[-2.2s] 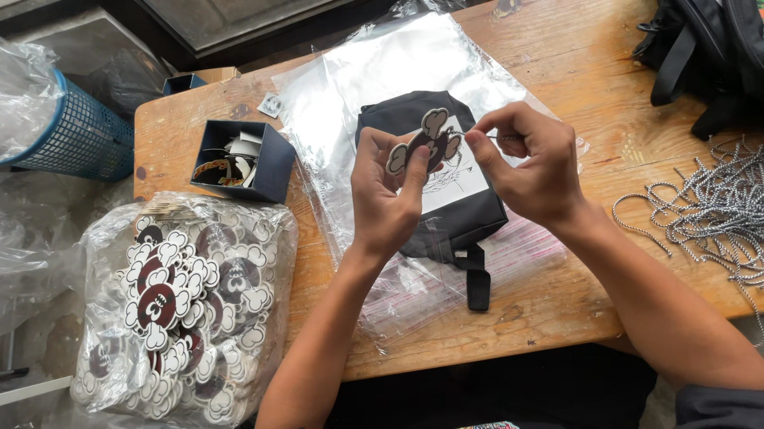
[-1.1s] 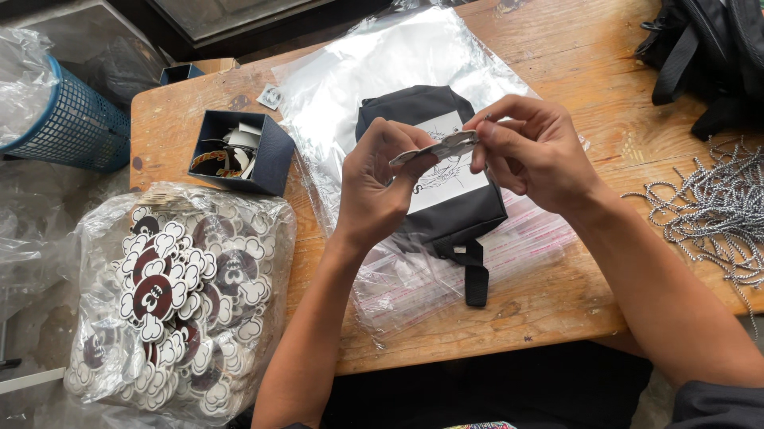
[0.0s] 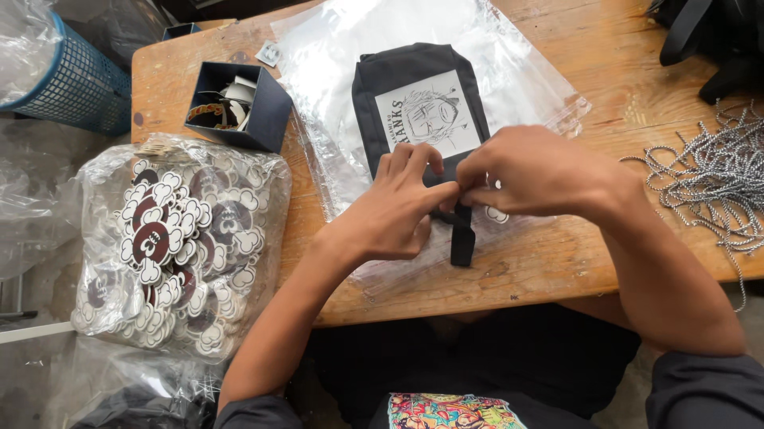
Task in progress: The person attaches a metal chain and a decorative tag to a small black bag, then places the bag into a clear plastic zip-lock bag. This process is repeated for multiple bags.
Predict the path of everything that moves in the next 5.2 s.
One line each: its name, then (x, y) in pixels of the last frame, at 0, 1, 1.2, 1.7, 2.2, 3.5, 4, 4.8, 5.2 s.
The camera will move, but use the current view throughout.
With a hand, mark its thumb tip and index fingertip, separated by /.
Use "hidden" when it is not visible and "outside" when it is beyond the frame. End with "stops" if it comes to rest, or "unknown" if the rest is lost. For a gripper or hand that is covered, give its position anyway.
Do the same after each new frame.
skull-and-crossbones tag: (499, 211) (501, 209) (502, 211) (478, 193) (447, 188) (446, 203) (448, 198) (445, 205) (441, 203)
black-and-white string: hidden hidden hidden (437, 192) (431, 175) (407, 153) (424, 164) (415, 168) (419, 176)
left hand: (420, 219)/(442, 204) (429, 195)/(428, 193) (427, 203)/(429, 196) (402, 182)/(398, 183) (395, 148)/(389, 147) (400, 149)/(398, 143) (402, 154)/(401, 139) (411, 161)/(410, 167) (403, 161)/(397, 176)
right hand: (472, 198)/(469, 200) (444, 207)/(449, 213) (443, 208)/(447, 215) (470, 164)/(459, 161) (447, 162)/(443, 148) (411, 154)/(406, 141) (422, 158)/(417, 159) (420, 157)/(428, 155) (421, 163)/(433, 167)

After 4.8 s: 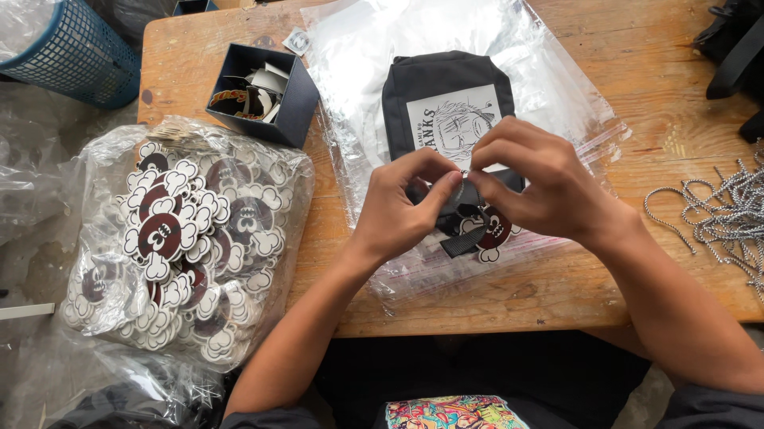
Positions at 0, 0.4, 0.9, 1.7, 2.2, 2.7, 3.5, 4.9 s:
skull-and-crossbones tag: (493, 228) (491, 225) (492, 226) (491, 238) (489, 230) (491, 228) (526, 215) (443, 166)
black-and-white string: (463, 185) (469, 194) (469, 192) (463, 188) (460, 190) (465, 190) (479, 203) (448, 209)
left hand: (461, 177)/(458, 184) (453, 177)/(445, 192) (462, 182)/(462, 184) (455, 175)/(454, 179) (450, 171)/(451, 181) (453, 178)/(445, 192) (501, 232)/(460, 204) (423, 208)/(410, 175)
right hand: (470, 173)/(479, 173) (473, 180)/(485, 186) (465, 172)/(473, 186) (461, 173)/(466, 173) (460, 171)/(469, 166) (471, 166)/(484, 165) (504, 184)/(499, 176) (457, 179)/(522, 132)

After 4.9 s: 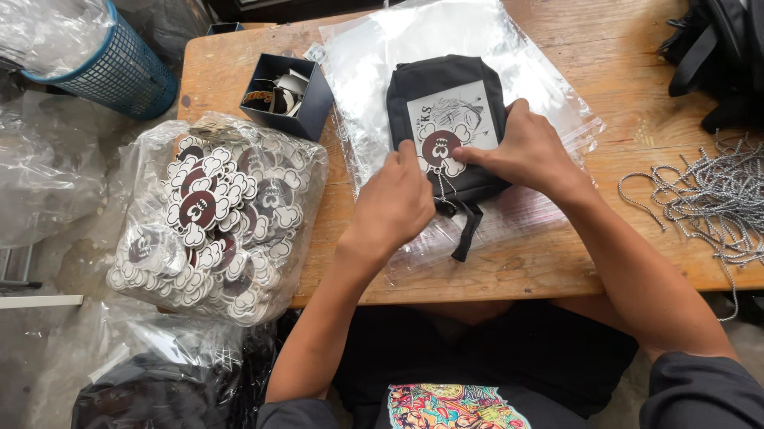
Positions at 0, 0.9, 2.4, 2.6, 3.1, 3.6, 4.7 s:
skull-and-crossbones tag: (441, 149) (502, 131) (617, 295) (620, 296) (719, 300) (709, 293) (691, 292)
black-and-white string: (445, 187) (523, 198) (671, 353) (674, 355) outside (762, 368) (739, 365)
black pouch with white printed patch: (449, 129) (504, 110) (614, 277) (621, 279) (694, 263) (684, 253) (673, 258)
clear plastic bag: (454, 119) (454, 119) (456, 127) (459, 127) (465, 111) (438, 119) (459, 119)
left hand: (423, 182)/(413, 158) (484, 119)/(477, 109) (472, 196)/(461, 198) (477, 182)/(461, 188) (423, 110)/(438, 125) (399, 179)/(424, 172) (468, 210)/(440, 210)
right hand: (452, 160)/(509, 122) (527, 145)/(517, 129) (648, 296)/(656, 266) (652, 298)/(665, 272) (742, 301)/(700, 291) (752, 287)/(732, 283) (724, 284)/(696, 269)

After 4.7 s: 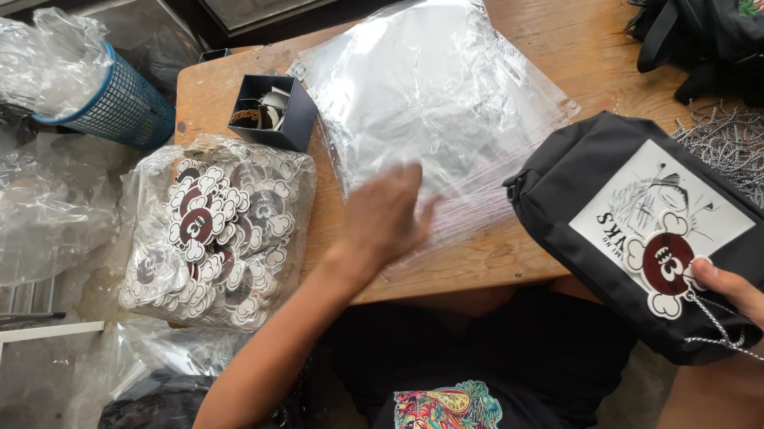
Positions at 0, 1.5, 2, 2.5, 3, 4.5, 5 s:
skull-and-crossbones tag: (667, 263) (558, 222) (507, 160) (469, 150) (456, 118) (431, 114) (431, 114)
black-and-white string: (719, 331) (603, 269) (505, 209) (489, 197) hidden hidden hidden
black pouch with white printed patch: (645, 232) (554, 212) (500, 146) (476, 140) (464, 112) (435, 99) (435, 99)
left hand: (446, 204)/(419, 207) (438, 184)/(441, 170) (458, 193)/(495, 159) (396, 217)/(409, 166) (416, 205)/(429, 175) (373, 224)/(380, 174) (383, 230)/(378, 177)
right hand: (697, 253)/(669, 241) (581, 220)/(587, 196) (501, 170)/(513, 162) (480, 172)/(489, 162) (468, 146)/(470, 153) (479, 147)/(508, 138) (469, 104)/(474, 120)

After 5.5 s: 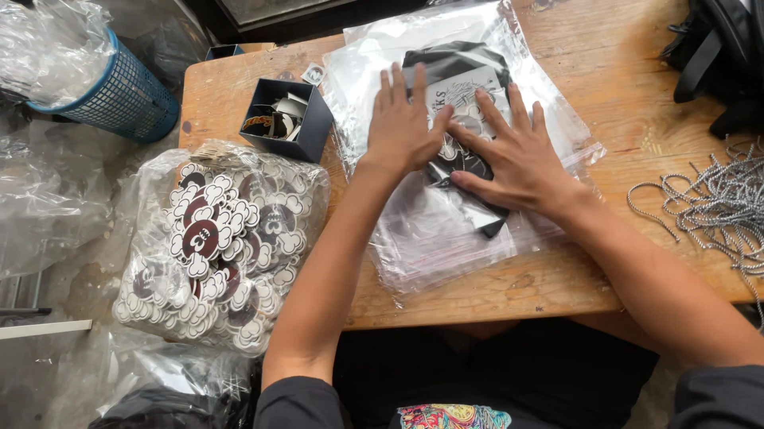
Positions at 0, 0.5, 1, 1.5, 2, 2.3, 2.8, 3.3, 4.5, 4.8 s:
clear plastic bag: (454, 143) (454, 143) (454, 143) (454, 143) (454, 143) (454, 143) (454, 143) (454, 143) (465, 130) (462, 126)
black strip bracelet: hidden hidden hidden hidden hidden (248, 110) (292, 79) (565, 192) (499, 169) (499, 160)
left hand: (453, 105)/(425, 60) (430, 111)/(394, 78) (434, 113)/(395, 83) (430, 114)/(393, 84) (318, 137)/(310, 107) (229, 124)/(232, 117) (281, 87)/(287, 98) (468, 250)/(457, 192) (483, 172)/(477, 162) (482, 169)/(474, 165)
right hand: (451, 178)/(447, 116) (450, 178)/(447, 121) (424, 128)/(438, 83) (422, 132)/(438, 84) (315, 90)/(309, 86) (253, 103)/(267, 105) (323, 64)/(312, 51) (595, 203)/(600, 192) (504, 179)/(496, 177) (493, 180)/(498, 168)

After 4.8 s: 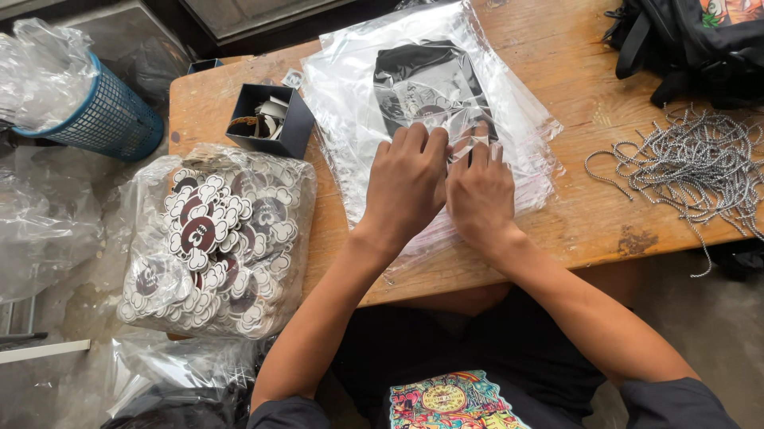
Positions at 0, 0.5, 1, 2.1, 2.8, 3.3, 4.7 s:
clear plastic bag: (427, 113) (428, 113) (440, 125) (443, 153) (432, 161) (426, 153) (430, 117)
left hand: (446, 147)/(439, 144) (443, 156)/(438, 147) (390, 230)/(395, 188) (375, 266)/(376, 239) (364, 274)/(371, 271) (343, 250)/(343, 249) (349, 169)/(361, 190)
right hand: (460, 159)/(463, 148) (434, 160)/(442, 125) (498, 199)/(532, 197) (560, 231)/(565, 210) (423, 276)/(427, 272) (529, 189)/(505, 164) (520, 115)/(523, 144)

